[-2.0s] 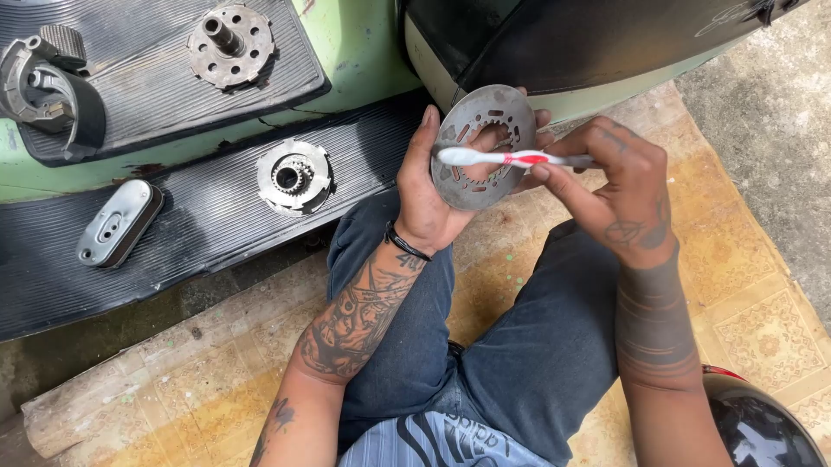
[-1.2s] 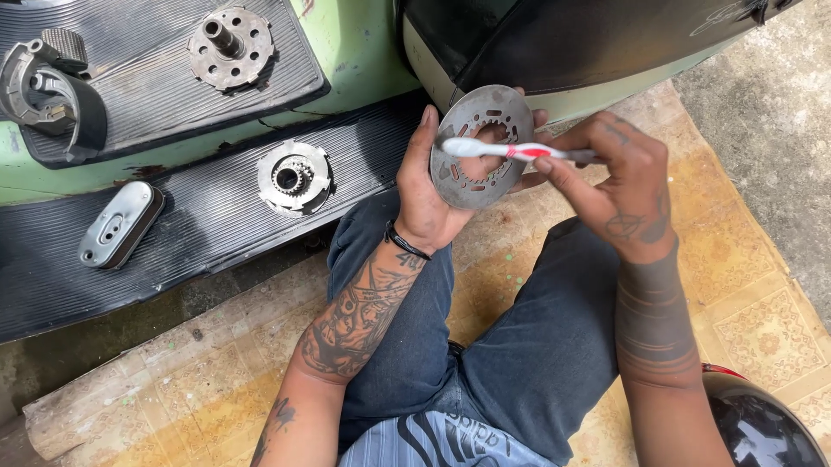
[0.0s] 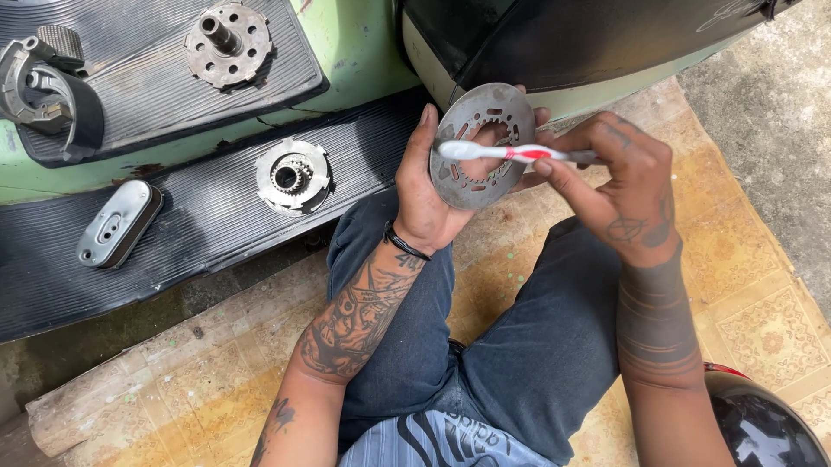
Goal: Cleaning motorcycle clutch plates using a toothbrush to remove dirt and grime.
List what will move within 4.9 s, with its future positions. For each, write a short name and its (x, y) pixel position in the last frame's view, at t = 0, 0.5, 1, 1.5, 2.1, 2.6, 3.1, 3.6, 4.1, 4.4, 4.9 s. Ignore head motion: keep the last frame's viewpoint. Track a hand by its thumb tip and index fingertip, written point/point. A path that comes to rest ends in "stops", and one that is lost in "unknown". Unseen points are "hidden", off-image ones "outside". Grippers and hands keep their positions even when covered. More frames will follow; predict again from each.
white and red toothbrush: (518, 153) (512, 158) (536, 134) (550, 120) (521, 152) (515, 158) (534, 137) (552, 122) (544, 132) (548, 124) (553, 124)
right hand: (537, 165)/(554, 152) (531, 171)/(547, 157) (553, 146)/(572, 139) (561, 130)/(579, 127) (539, 164)/(553, 150) (535, 168)/(551, 155) (550, 148)/(570, 141) (565, 132)/(585, 130) (559, 142)/(577, 140) (561, 133)/(581, 131) (565, 134)/(586, 132)

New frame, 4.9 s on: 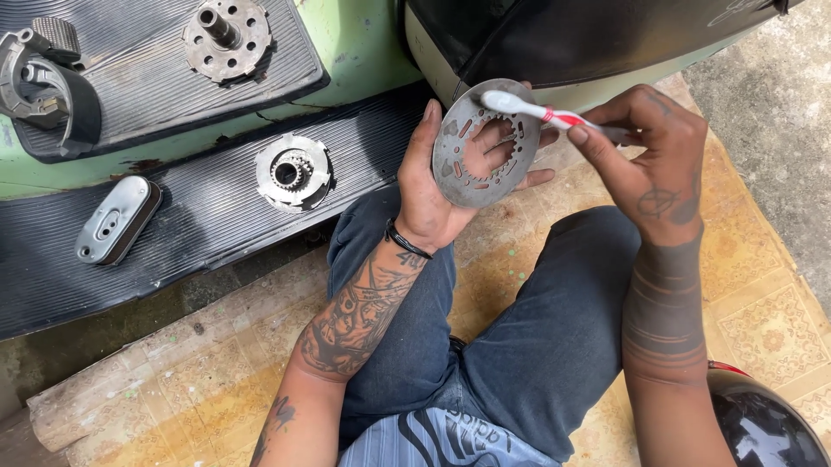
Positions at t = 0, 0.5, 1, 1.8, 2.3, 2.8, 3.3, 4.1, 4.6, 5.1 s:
white and red toothbrush: (556, 118) (538, 136) (520, 155) (545, 127) (525, 150) (515, 158) (524, 149) (520, 153) (542, 131) (553, 127)
right hand: (567, 128)/(589, 126) (554, 147)/(570, 141) (539, 166)/(554, 153) (559, 139)/(578, 132) (542, 162)/(556, 150) (535, 168)/(549, 153) (542, 161)/(556, 146) (539, 166)/(552, 151) (558, 144)/(577, 137) (567, 139)/(587, 134)

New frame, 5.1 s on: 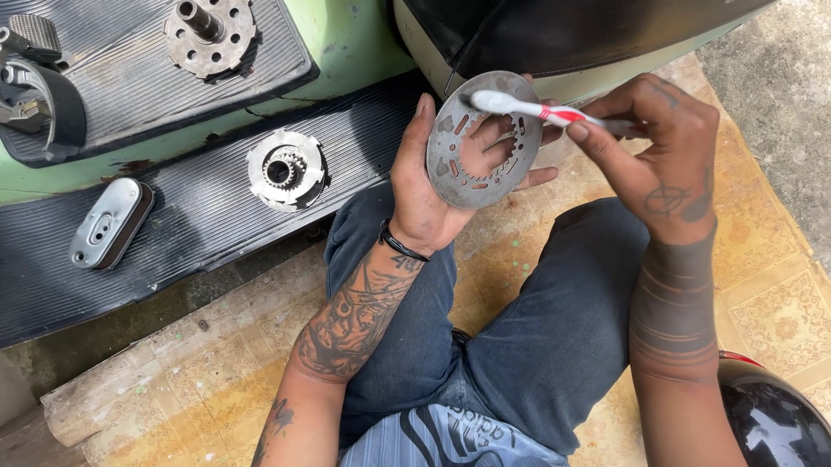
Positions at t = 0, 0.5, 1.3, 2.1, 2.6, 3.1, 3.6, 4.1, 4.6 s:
white and red toothbrush: (553, 114) (534, 135) (546, 123) (546, 117) (536, 129) (522, 147) (516, 150) (528, 135) (536, 127)
right hand: (569, 127)/(590, 121) (554, 146)/(570, 138) (563, 134)/(581, 129) (563, 131)/(583, 123) (555, 141)/(573, 134) (543, 157)/(557, 144) (540, 161)/(555, 148) (549, 146)/(564, 137) (555, 141)/(573, 134)

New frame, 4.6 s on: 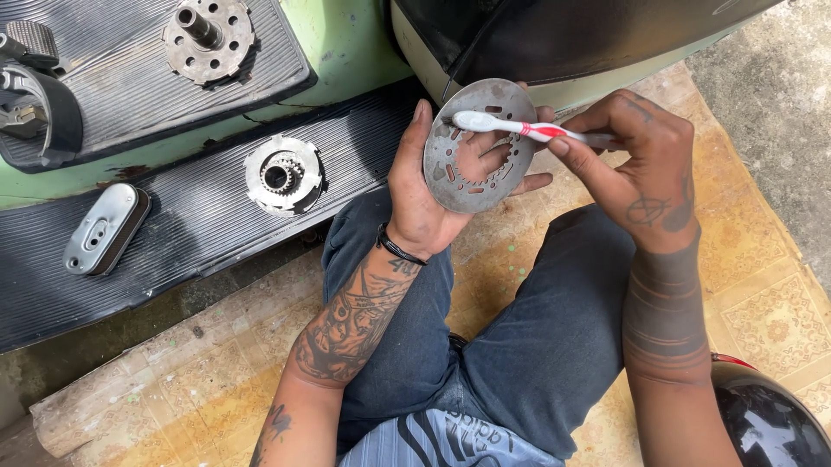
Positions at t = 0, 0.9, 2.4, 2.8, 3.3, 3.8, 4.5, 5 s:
white and red toothbrush: (534, 130) (519, 149) (542, 125) (541, 125) (528, 138) (515, 153) (532, 138) (516, 154)
right hand: (553, 143)/(570, 136) (539, 160)/(553, 147) (560, 138)/(578, 133) (561, 139)/(579, 132) (550, 152)/(565, 141) (539, 165)/(556, 151) (553, 150)/(570, 139) (537, 166)/(554, 152)

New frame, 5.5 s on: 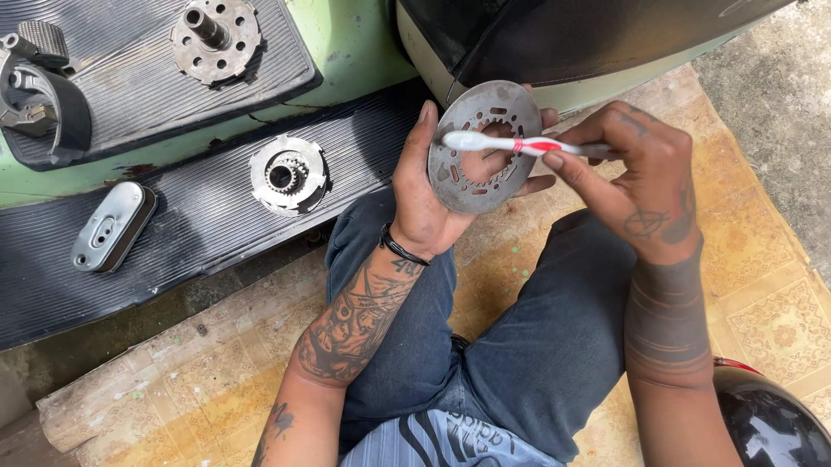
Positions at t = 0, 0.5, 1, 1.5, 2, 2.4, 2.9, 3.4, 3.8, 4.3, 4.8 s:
white and red toothbrush: (526, 145) (533, 138) (516, 160) (517, 159) (535, 138) (532, 142) (544, 129) (532, 142) (539, 135) (524, 151) (512, 164)
right hand: (547, 158)/(564, 144) (554, 151)/(570, 143) (540, 171)/(558, 157) (541, 170)/(555, 155) (556, 150)/(572, 142) (552, 154)/(569, 143) (561, 143)/(583, 137) (551, 155)/(568, 144) (559, 148)/(574, 139) (546, 161)/(560, 151) (534, 176)/(549, 160)

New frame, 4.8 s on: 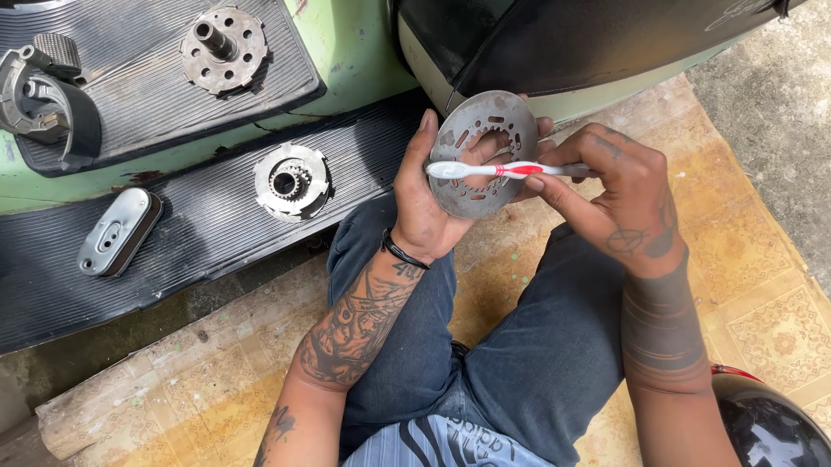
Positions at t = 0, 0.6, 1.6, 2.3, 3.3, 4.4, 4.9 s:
white and red toothbrush: (509, 170) (533, 143) (541, 136) (515, 159) (543, 132) (511, 166) (521, 156)
right hand: (531, 182)/(545, 166) (551, 155)/(568, 146) (556, 149)/(575, 144) (535, 170)/(554, 158) (559, 144)/(578, 139) (533, 178)/(550, 164) (545, 167)/(558, 157)

